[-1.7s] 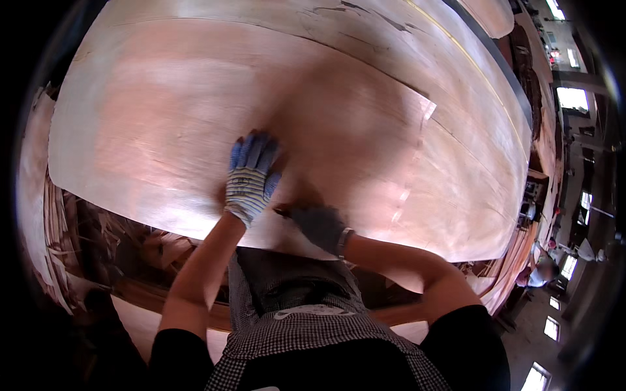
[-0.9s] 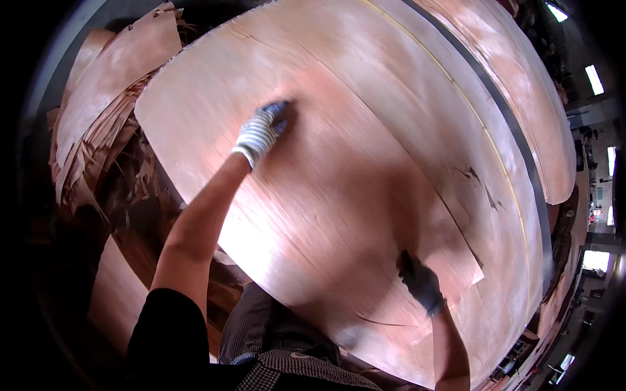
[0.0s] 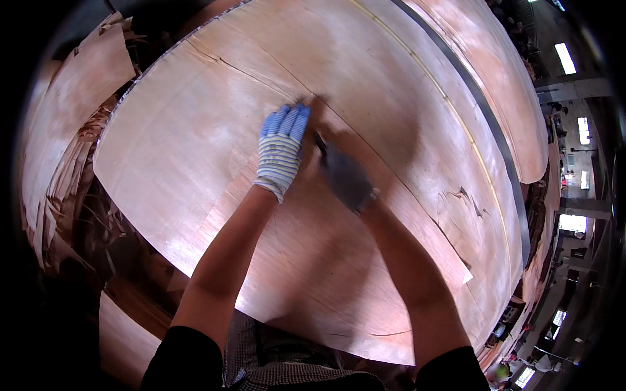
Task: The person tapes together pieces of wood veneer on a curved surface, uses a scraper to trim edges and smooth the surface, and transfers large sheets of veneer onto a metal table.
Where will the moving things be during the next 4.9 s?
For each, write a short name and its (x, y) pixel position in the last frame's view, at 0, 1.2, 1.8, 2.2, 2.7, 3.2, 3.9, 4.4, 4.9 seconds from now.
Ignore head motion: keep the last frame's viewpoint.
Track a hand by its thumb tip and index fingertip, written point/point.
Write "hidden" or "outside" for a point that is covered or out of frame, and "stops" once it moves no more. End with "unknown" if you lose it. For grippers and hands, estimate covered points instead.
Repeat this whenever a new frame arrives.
black scraper knife: (319, 142) (422, 223) (433, 320) (415, 306) (440, 315) (410, 332) (466, 303) (409, 312) (409, 310)
reddish veneer patch: (328, 230) (328, 230) (328, 230) (328, 230) (328, 230) (328, 230) (338, 243) (323, 221) (334, 220)
long veneer offcut: hidden hidden hidden hidden hidden hidden (454, 281) (171, 186) (141, 318)
left hand: (298, 135)/(306, 109) (385, 205)/(391, 195) (429, 276)/(438, 262) (427, 306)/(434, 292) (424, 303)/(433, 290) (410, 315)/(417, 302) (448, 316)/(445, 298) (49, 169)/(50, 125) (182, 349)/(179, 342)
right hand: (323, 159)/(327, 154) (426, 227)/(422, 212) (432, 322)/(435, 318) (420, 308)/(419, 305) (440, 321)/(440, 318) (409, 337)/(410, 333) (463, 310)/(465, 306) (412, 318)/(409, 312) (411, 314)/(411, 310)

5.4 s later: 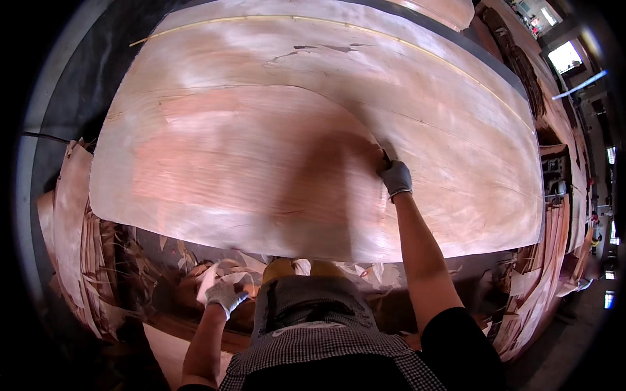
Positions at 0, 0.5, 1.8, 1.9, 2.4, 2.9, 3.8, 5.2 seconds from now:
black scraper knife: (385, 158) (383, 156) (342, 174) (346, 169) (359, 160) hidden hidden (389, 202)
reddish veneer patch: (264, 152) (264, 148) (245, 157) (246, 166) (260, 143) stops
long white tape strip: (579, 86) (579, 86) (579, 86) (579, 86) (579, 86) (579, 86) (594, 134) hidden
short white tape piece: hidden hidden hidden hidden hidden hidden (531, 213) (383, 208)
veneer offcut: hidden hidden (293, 263) (200, 264) (169, 304) hidden hidden hidden
left hand: (248, 293)/(238, 281) (320, 268)/(315, 258) (264, 271)/(264, 262) (173, 273)/(170, 267) (177, 325)/(174, 322) (243, 214)/(243, 197) (562, 147)/(541, 131) (357, 205)/(364, 194)
right hand: (378, 169)/(387, 165) (380, 167)/(388, 162) (345, 174)/(338, 172) (352, 172)/(343, 170) (360, 165)/(357, 157) (580, 116)/(574, 118) (517, 214)/(521, 211) (385, 205)/(386, 208)

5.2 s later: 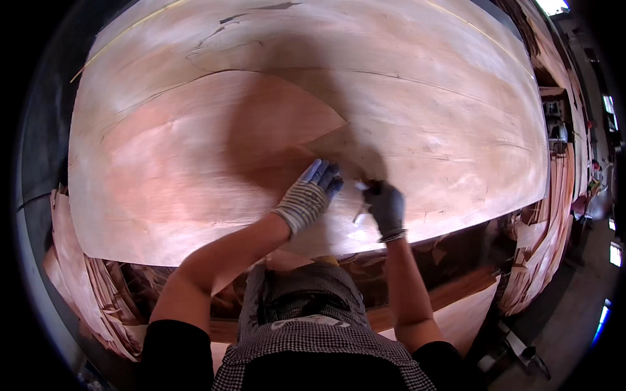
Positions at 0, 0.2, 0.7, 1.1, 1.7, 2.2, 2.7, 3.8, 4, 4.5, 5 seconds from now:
black scraper knife: (370, 186) (336, 148) (367, 133) (362, 134) (488, 147) hidden (584, 177) (545, 179) (297, 238) (109, 147) (126, 152)
short white tape piece: (360, 200) (318, 151) (353, 131) (347, 123) stops
white tape piece: hidden hidden hidden hidden hidden hidden hidden (562, 133) (302, 147) (128, 198) (138, 194)
left hand: (329, 196)/(337, 181) (291, 161)/(292, 142) (305, 163)/(311, 147) (332, 132)/(341, 113) (379, 96)/(382, 85) unknown
right hand: (366, 190)/(367, 192) (329, 158)/(326, 165) (354, 137)/(354, 148) (355, 132)/(357, 139) unknown

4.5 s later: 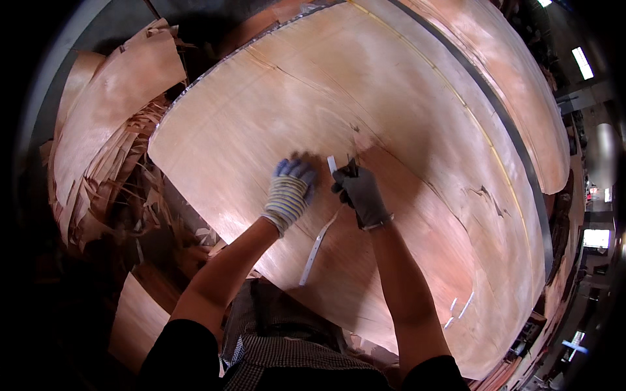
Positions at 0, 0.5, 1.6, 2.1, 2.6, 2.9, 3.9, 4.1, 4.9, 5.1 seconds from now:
black scraper knife: (352, 168) (342, 179) (382, 302) (357, 312) (331, 322) (342, 256) (331, 300) (329, 298) (392, 335) (383, 337)
white tape piece: (321, 235) (318, 230) (315, 262) (368, 339) (337, 296) (303, 261) (315, 283) (316, 283) (331, 253) (331, 253)
left hand: (312, 187)/(313, 174) (319, 181)/(327, 167) (307, 218)/(322, 200) (315, 202)/(318, 178) (311, 251)/(325, 235) (309, 236)/(326, 223) (294, 262)/(313, 259) (295, 262)/(315, 259) (372, 320)/(395, 314) (370, 326)/(385, 323)
right hand: (338, 173)/(336, 178) (330, 182)/(328, 184) (395, 288)/(397, 288) (388, 367)/(389, 360) (339, 307)/(336, 307) (331, 252)/(329, 250) (324, 295)/(320, 295) (319, 296)/(314, 298) (388, 331)/(382, 332) (384, 331)/(379, 332)

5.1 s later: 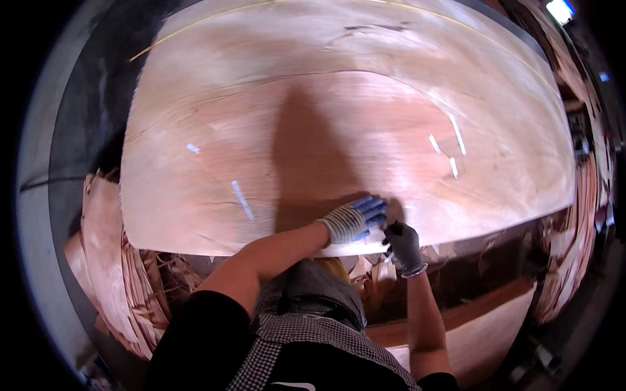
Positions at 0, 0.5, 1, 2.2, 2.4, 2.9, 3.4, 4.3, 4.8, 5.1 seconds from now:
black scraper knife: (394, 235) (326, 187) (240, 156) (266, 131) (337, 129) (311, 95) (301, 94) (484, 110) (586, 155) (538, 142)
left hand: (368, 233)/(382, 219) (268, 166)/(269, 150) (224, 154)/(228, 138) (205, 135)/(205, 118) (233, 116)/(228, 96) (270, 101)/(263, 77) (274, 100)/(274, 87) (431, 53)/(434, 30) unknown
right hand: (388, 228)/(386, 233) (307, 169)/(309, 173) (229, 141)/(231, 147) (250, 115)/(255, 120) (324, 109)/(327, 116) (291, 84)/(296, 90) (295, 93)/(307, 100) unknown

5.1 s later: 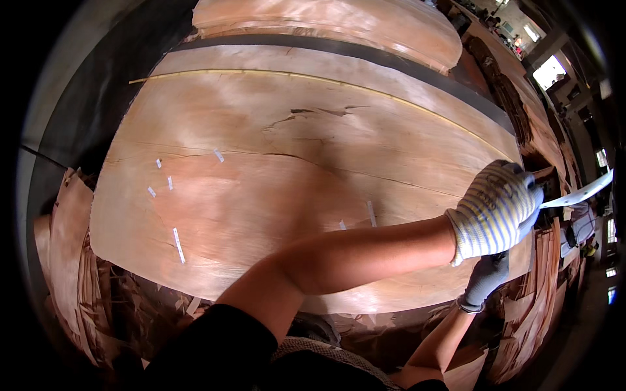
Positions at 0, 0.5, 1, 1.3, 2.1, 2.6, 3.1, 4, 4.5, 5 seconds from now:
black scraper knife: (434, 235) (354, 219) (325, 186) (345, 175) (302, 184) (344, 267) (376, 327) (383, 349) (432, 301) (444, 223)
reddish veneer patch: (259, 210) (259, 210) (259, 210) (259, 210) (259, 210) (259, 210) (259, 210) (261, 218) (226, 229) (229, 236)
large pale veneer sheet: (313, 166) (313, 166) (313, 166) (313, 166) (313, 166) (313, 166) (306, 165) (317, 161) (324, 168) (320, 182)
long white tape strip: (579, 194) (568, 112) stops
white tape piece: hidden hidden (307, 185) (332, 170) (285, 159) stops
left hand: (534, 209)/(526, 201) (297, 171)/(293, 148) (304, 181)/(308, 167) (309, 183)/(312, 169) (278, 165)/(284, 152) (248, 239)/(247, 217) (247, 228)/(233, 206) (244, 237)/(233, 213) (273, 241)/(264, 216) (261, 224)/(239, 213)
right hand: (490, 245)/(493, 237) (351, 206)/(349, 205) (312, 173)/(312, 179) (338, 176)/(338, 179) (300, 176)/(307, 185) (383, 315)/(382, 318) (391, 302)/(388, 305) (376, 336)/(374, 338) (431, 299)/(433, 294) (427, 222)/(430, 215)

